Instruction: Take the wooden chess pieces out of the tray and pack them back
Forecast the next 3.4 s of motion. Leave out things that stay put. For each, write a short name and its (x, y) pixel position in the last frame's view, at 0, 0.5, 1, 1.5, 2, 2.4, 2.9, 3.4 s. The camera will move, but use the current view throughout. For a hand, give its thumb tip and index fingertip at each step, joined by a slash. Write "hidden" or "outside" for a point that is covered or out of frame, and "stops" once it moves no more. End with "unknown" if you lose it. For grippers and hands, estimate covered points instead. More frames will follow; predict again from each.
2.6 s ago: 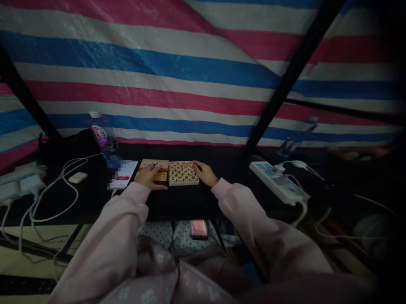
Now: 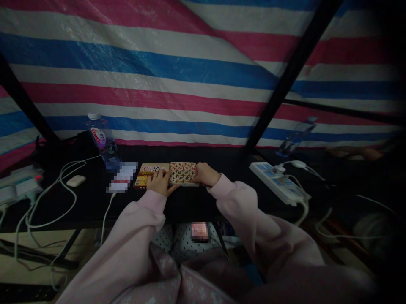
round wooden chess piece: hidden (193, 180) (193, 178) (201, 162) (196, 164) stops
left hand: (178, 184)/(171, 171) (179, 185)/(170, 172) (178, 185)/(170, 172) (171, 183)/(170, 172) (170, 183)/(169, 170) (171, 163)/(168, 156) (165, 162)/(167, 162) (164, 164)/(167, 161)
right hand: (191, 182)/(192, 174) (192, 184)/(195, 173) (191, 182)/(195, 175) (200, 164)/(203, 163) (195, 168)/(195, 162) stops

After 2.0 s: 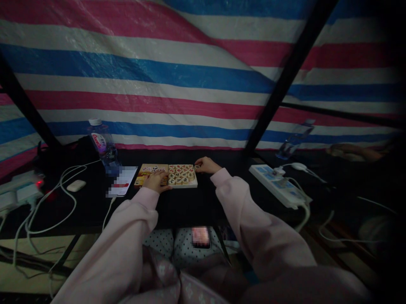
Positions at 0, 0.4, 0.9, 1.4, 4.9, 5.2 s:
round wooden chess piece: hidden hidden hidden hidden (193, 168) (207, 170)
left hand: (170, 187)/(169, 174) (171, 167)/(168, 160) (165, 166)/(167, 166) (164, 168)/(166, 165) (141, 180)/(142, 173) (177, 192)/(175, 177)
right hand: (195, 171)/(194, 166) (195, 170)/(194, 166) (194, 170)/(194, 167) (193, 171)/(192, 166) (192, 174)/(196, 171) (206, 172)/(208, 171)

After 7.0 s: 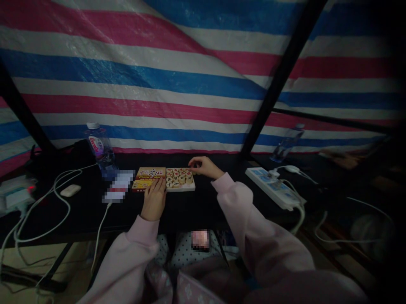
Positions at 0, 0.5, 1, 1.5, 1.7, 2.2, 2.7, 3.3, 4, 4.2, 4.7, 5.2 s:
round wooden chess piece: hidden (175, 181) (175, 181) (203, 165) (209, 171) (205, 171) stops
round wooden chess piece: hidden hidden hidden hidden hidden hidden hidden (168, 183) (168, 183) (168, 183) (168, 182) (204, 164)
right hand: (189, 170)/(188, 166) (174, 186)/(175, 182) (174, 187)/(175, 181) (202, 170)/(201, 166) (209, 174)/(207, 171) (206, 176)/(203, 171) (204, 175)/(203, 168) (172, 186)/(170, 185) (168, 184)/(168, 185) (167, 185)/(166, 184) (167, 186)/(166, 180) (204, 171)/(202, 163)

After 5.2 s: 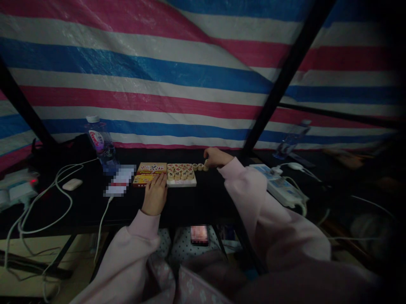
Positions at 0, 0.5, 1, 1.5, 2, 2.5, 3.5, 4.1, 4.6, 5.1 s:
round wooden chess piece: (206, 160) (211, 167) stops
right hand: (206, 167)/(204, 160) (214, 171)/(210, 167) (212, 171)/(209, 163) (191, 179)/(188, 173) (194, 181)/(190, 175) (191, 180)/(190, 174) (200, 177)/(201, 174) (196, 174)/(197, 169) (189, 175)/(189, 170) (181, 179)/(183, 173)

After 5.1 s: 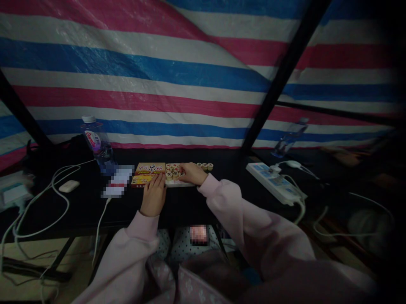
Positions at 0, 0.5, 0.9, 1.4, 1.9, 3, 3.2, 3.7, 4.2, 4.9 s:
round wooden chess piece: (181, 175) (188, 170) (203, 171) stops
round wooden chess piece: hidden hidden hidden hidden hidden (175, 174) (176, 173) (209, 174) (210, 171) (206, 169)
right hand: (180, 178)/(181, 173) (188, 174)/(188, 169) (202, 176)/(202, 172) (200, 174)/(201, 170) (200, 173)/(202, 169) (174, 177)/(175, 172) (175, 176)/(177, 172) (209, 176)/(211, 174) (209, 175)/(211, 172) (205, 172)/(207, 169)

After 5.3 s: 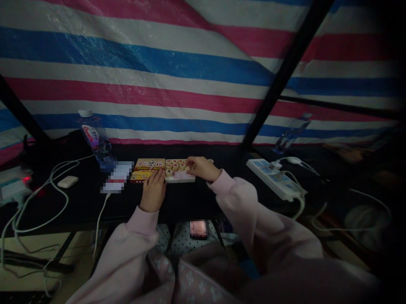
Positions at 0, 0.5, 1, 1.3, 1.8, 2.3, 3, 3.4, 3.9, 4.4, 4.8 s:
round wooden chess piece: (169, 172) (169, 171) (201, 167) (219, 171) (216, 167) (211, 165) hidden hidden hidden hidden hidden
round wooden chess piece: hidden hidden hidden (189, 166) (189, 166) (189, 166) (188, 167) (188, 167) (188, 165) (203, 170) (202, 175)
right hand: (188, 172)/(187, 167) (165, 175)/(166, 172) (200, 171)/(199, 164) (217, 175)/(215, 167) (216, 172)/(215, 162) (211, 169)/(211, 158) (185, 169)/(183, 164) (189, 168)/(185, 165) (187, 171)/(185, 165) (201, 174)/(199, 168) (201, 178)/(201, 170)

